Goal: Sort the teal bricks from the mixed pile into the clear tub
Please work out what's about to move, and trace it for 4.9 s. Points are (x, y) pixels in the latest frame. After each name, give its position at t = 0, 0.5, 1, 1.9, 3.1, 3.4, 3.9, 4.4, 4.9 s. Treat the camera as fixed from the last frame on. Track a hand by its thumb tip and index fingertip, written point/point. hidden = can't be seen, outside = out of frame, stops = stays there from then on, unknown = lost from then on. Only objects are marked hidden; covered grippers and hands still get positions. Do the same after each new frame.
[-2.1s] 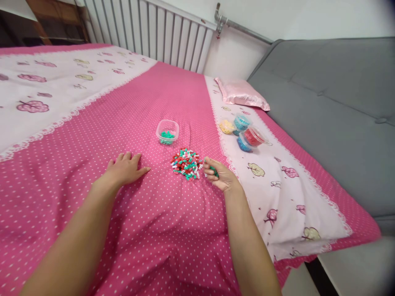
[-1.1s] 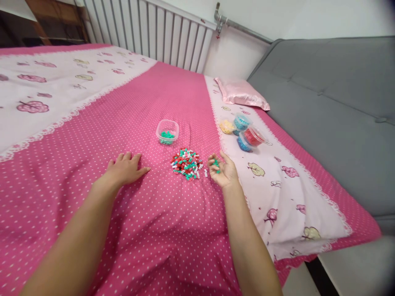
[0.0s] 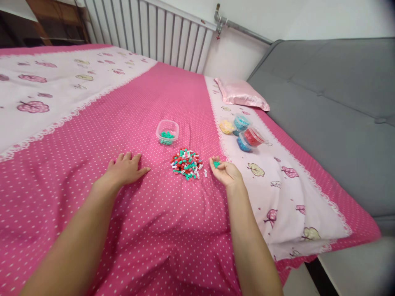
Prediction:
bunch of teal bricks: (217, 164) (215, 163) (193, 141) hidden hidden hidden hidden hidden hidden
left hand: (148, 167)/(139, 155) (161, 167)/(150, 154) (167, 163)/(155, 153) (165, 165)/(155, 154) unknown
right hand: (218, 166)/(222, 156) (217, 162)/(219, 155) (202, 133)/(199, 132) (222, 148)/(215, 150) (236, 188)/(240, 178) (237, 189)/(241, 179) (238, 190)/(241, 179) (184, 179)/(199, 155) (174, 154)/(179, 143)

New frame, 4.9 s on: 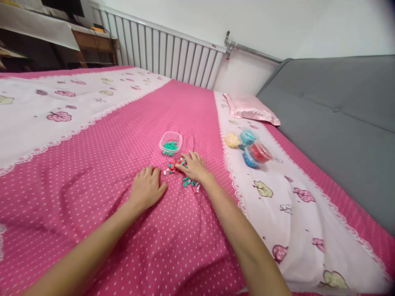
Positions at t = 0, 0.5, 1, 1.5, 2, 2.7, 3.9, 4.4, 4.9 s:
left hand: (163, 181)/(159, 171) (180, 174)/(177, 161) (182, 176)/(182, 163) (184, 177)/(180, 164) (183, 180)/(177, 166) stops
right hand: (175, 165)/(182, 155) (195, 151)/(192, 148) (199, 158)/(196, 157) (196, 160)/(193, 158) (196, 156)/(193, 154) (191, 157)/(187, 157) (202, 148)/(203, 142) (195, 160)/(196, 159) (194, 163)/(195, 163)

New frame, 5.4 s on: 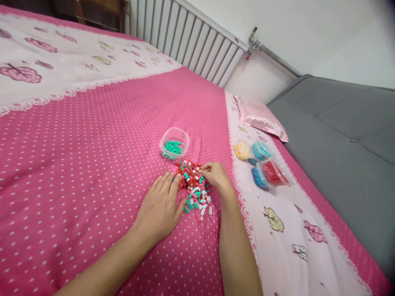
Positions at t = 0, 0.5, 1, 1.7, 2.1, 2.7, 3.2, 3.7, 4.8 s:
right hand: (200, 172)/(200, 173) (200, 172)/(200, 173) (201, 172)/(200, 173) (202, 173)/(202, 172) (207, 176)/(204, 173) (202, 169)/(196, 166) (201, 172)/(197, 169) (203, 174)/(200, 173) (201, 165)/(201, 163)

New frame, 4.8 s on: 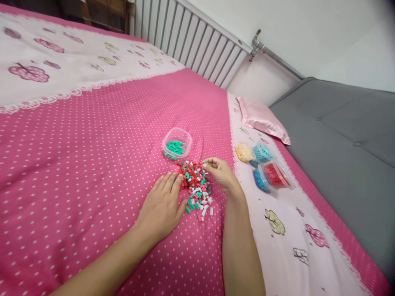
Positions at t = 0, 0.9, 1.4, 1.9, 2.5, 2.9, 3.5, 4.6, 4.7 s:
right hand: (203, 166)/(202, 164) (191, 165)/(185, 163) (189, 165)/(181, 159) (192, 168)/(187, 165) (199, 169)/(195, 167) (200, 163)/(199, 165) (220, 156)/(219, 152) (191, 167)/(186, 165) (188, 168)/(183, 165)

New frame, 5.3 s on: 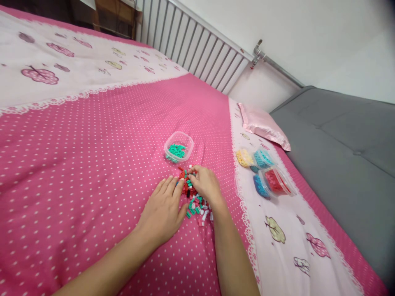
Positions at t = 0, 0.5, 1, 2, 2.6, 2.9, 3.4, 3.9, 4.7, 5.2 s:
right hand: (190, 175)/(188, 174) (194, 177)/(192, 174) (192, 175)/(192, 173) (208, 159)/(208, 160) (213, 158)/(211, 157) (191, 169)/(187, 165) (187, 174)/(186, 171) (196, 164)/(200, 165) (218, 160)/(215, 157) (195, 169)/(195, 169)

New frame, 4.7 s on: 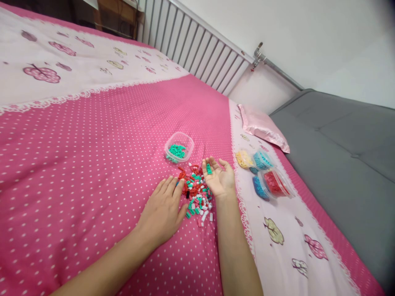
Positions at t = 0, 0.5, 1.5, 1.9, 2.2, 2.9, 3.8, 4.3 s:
bunch of teal bricks: (209, 169) (208, 171) (210, 175) (210, 170) (207, 169) (207, 165) (197, 147) hidden
right hand: (218, 161)/(215, 158) (195, 169)/(195, 169) (201, 163)/(202, 164) (214, 163)/(214, 159) (210, 172)/(212, 159) (206, 169)/(209, 159) (207, 139)/(201, 137) (231, 138)/(217, 138)

